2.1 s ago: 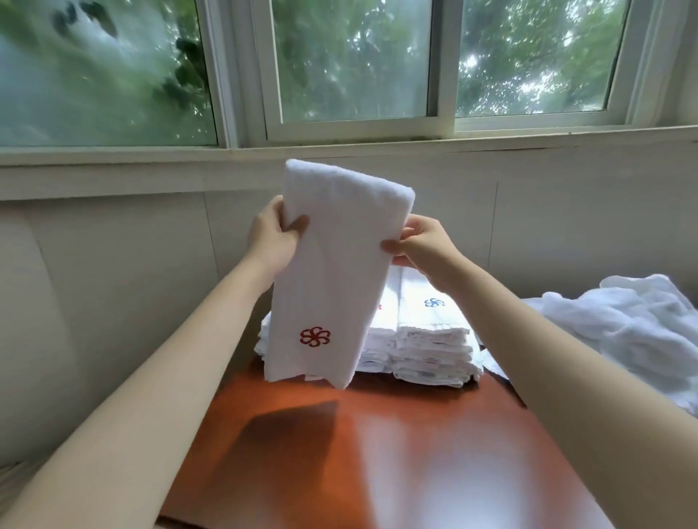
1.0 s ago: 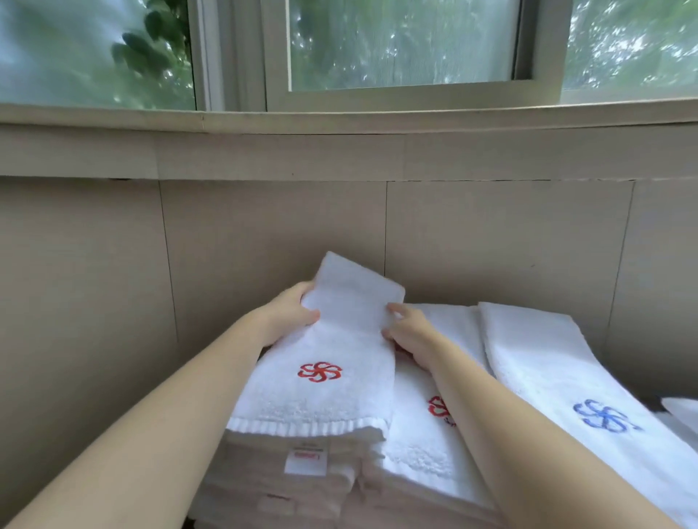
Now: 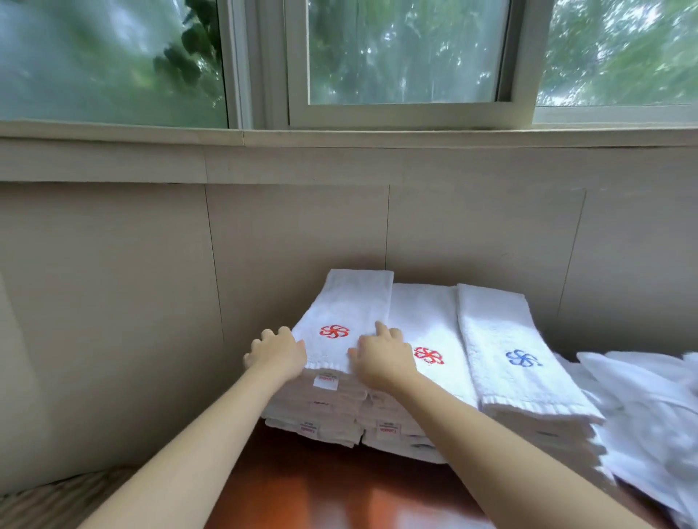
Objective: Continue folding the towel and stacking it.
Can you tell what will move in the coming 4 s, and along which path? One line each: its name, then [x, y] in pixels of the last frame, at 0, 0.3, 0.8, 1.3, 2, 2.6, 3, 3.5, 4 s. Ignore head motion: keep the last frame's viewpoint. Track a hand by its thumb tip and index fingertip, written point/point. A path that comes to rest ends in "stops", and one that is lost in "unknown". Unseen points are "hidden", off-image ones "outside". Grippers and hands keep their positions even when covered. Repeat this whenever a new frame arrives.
white towel with blue flower emblem: hidden outside outside outside outside outside outside [468, 448] [491, 375]
left hand: [296, 337]/[282, 336] [330, 377]/[333, 355] [575, 427]/[578, 414] outside outside outside [638, 395]/[633, 399] [253, 345]/[275, 346] [237, 192]/[271, 199]
right hand: [355, 342]/[364, 347] [388, 407]/[387, 367] outside outside outside outside outside outside outside

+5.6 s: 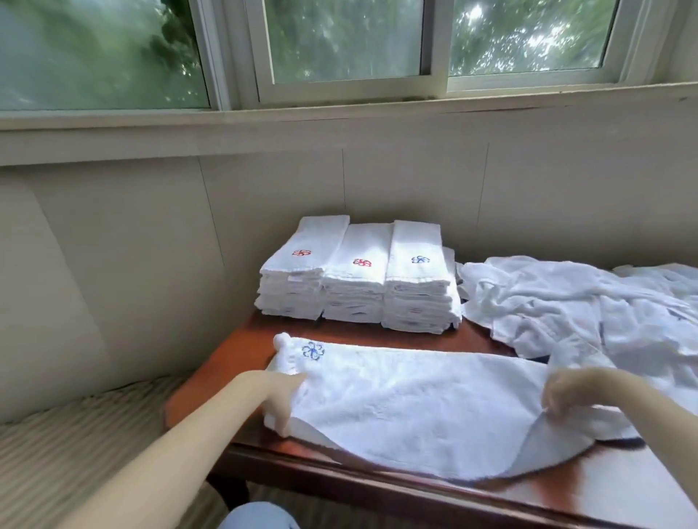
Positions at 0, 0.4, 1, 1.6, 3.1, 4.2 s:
white towel with blue flower emblem: [420, 406] [431, 393] [451, 222] [430, 412] [430, 412] [440, 387]
left hand: [281, 434]/[307, 376] [283, 413]/[294, 383] [294, 121]/[292, 125] [268, 355]/[280, 354] [370, 360]/[361, 344] [345, 345]/[350, 343]

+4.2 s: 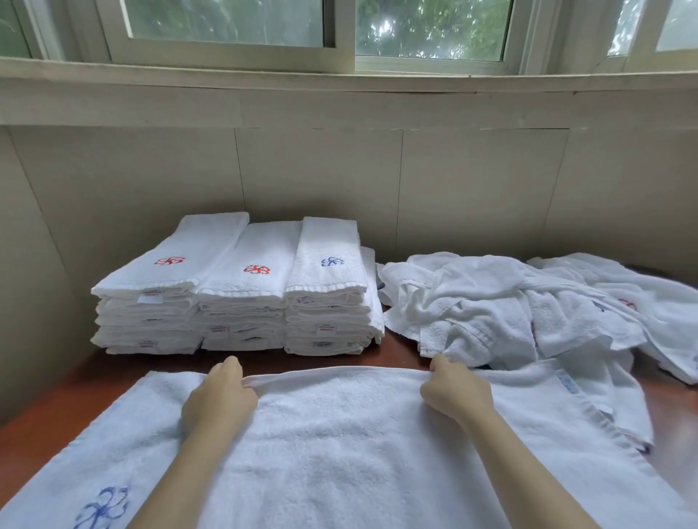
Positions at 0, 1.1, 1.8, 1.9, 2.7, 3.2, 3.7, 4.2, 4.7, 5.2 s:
white towel with blue flower emblem: [349, 464] [323, 475] [330, 520] outside outside [320, 526] [311, 522] [348, 503] [368, 485] [362, 496]
left hand: [229, 389]/[235, 385] [175, 365]/[175, 356] [147, 399]/[147, 378] [117, 409]/[127, 388] [4, 505]/[4, 459] outside [314, 406]/[317, 391] [451, 433]/[441, 403] [492, 459]/[476, 411] [491, 464]/[474, 413]
right hand: [438, 386]/[431, 369] [459, 360]/[461, 353] [496, 385]/[485, 381] [498, 399]/[483, 401] [523, 428]/[513, 433] [522, 433]/[508, 426] [554, 423]/[559, 398] [600, 430]/[572, 395] [567, 389]/[566, 366] [599, 421]/[608, 425]

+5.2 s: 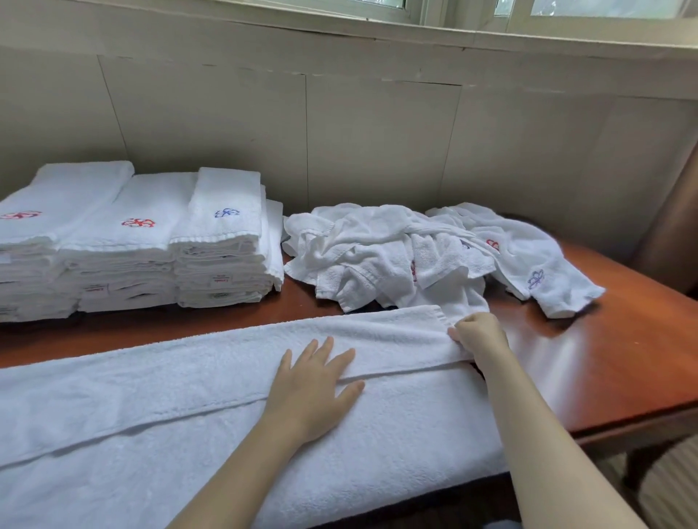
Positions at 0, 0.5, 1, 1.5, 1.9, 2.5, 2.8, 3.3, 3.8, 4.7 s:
white towel with blue flower emblem: [251, 420] [227, 425] [240, 423] [220, 424] [218, 419] [212, 422] [207, 426] [186, 435] [162, 434] [170, 371]
left hand: [361, 375]/[354, 339] [346, 377]/[348, 377] [194, 364]/[186, 338] outside outside outside outside outside outside outside
right hand: [454, 334]/[457, 335] [449, 329]/[452, 314] [315, 343]/[319, 320] [151, 417]/[168, 366] [153, 408]/[160, 365] [154, 403]/[157, 374] [135, 449]/[153, 403] outside/[35, 514] outside/[66, 489] [211, 347]/[204, 329]

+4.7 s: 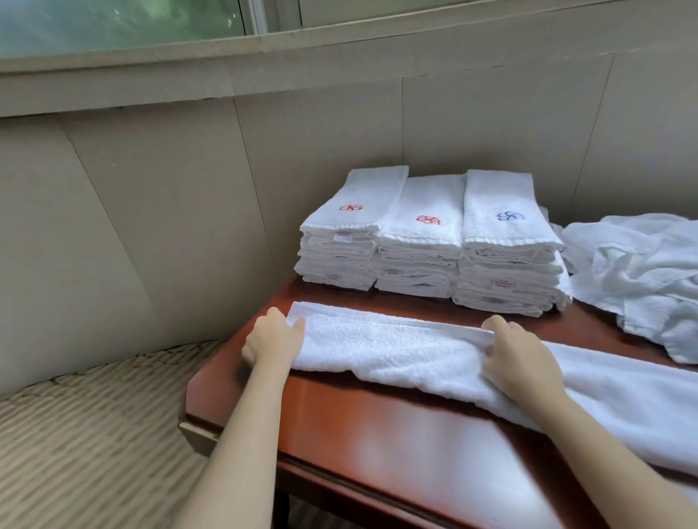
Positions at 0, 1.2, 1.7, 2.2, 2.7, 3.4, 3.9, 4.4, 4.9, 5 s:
white towel with blue flower emblem: [491, 371] [570, 391] [591, 391] [580, 396] [569, 402] [569, 402] [534, 396] [525, 385] [529, 386] [540, 390]
left hand: [291, 316]/[279, 321] [472, 333]/[467, 342] [476, 328]/[464, 339] [465, 331]/[451, 331] [444, 354]/[441, 328] [319, 341]/[323, 325] [274, 334]/[264, 323] [272, 322]/[277, 327] [297, 336]/[276, 339] [302, 315]/[288, 319]
right hand: [496, 355]/[487, 333] outside outside outside [593, 374]/[578, 349] [451, 373]/[442, 351] [480, 347]/[473, 323] [490, 340]/[495, 331] [457, 359]/[462, 347] [454, 363]/[453, 348]

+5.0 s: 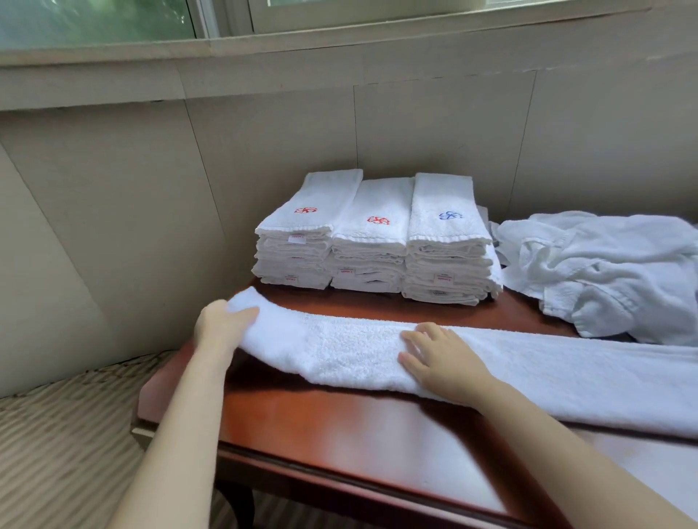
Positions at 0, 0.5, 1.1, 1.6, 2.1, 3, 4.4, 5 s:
white towel with blue flower emblem: [464, 364] [506, 373] [546, 355] [522, 356] [501, 358] [500, 359] [471, 402] [464, 355]
left hand: [257, 313]/[244, 318] [424, 289]/[426, 280] [409, 310]/[393, 315] [451, 337]/[431, 325] [414, 332]/[385, 331] [470, 323]/[453, 298] [384, 304]/[365, 316] [412, 255]/[412, 243]
right hand: [400, 349]/[401, 336] [443, 334]/[441, 330] [596, 302]/[593, 267] [595, 358]/[604, 325] [601, 357]/[617, 329] [591, 348]/[589, 333] [499, 397]/[509, 389] [466, 302]/[466, 311]

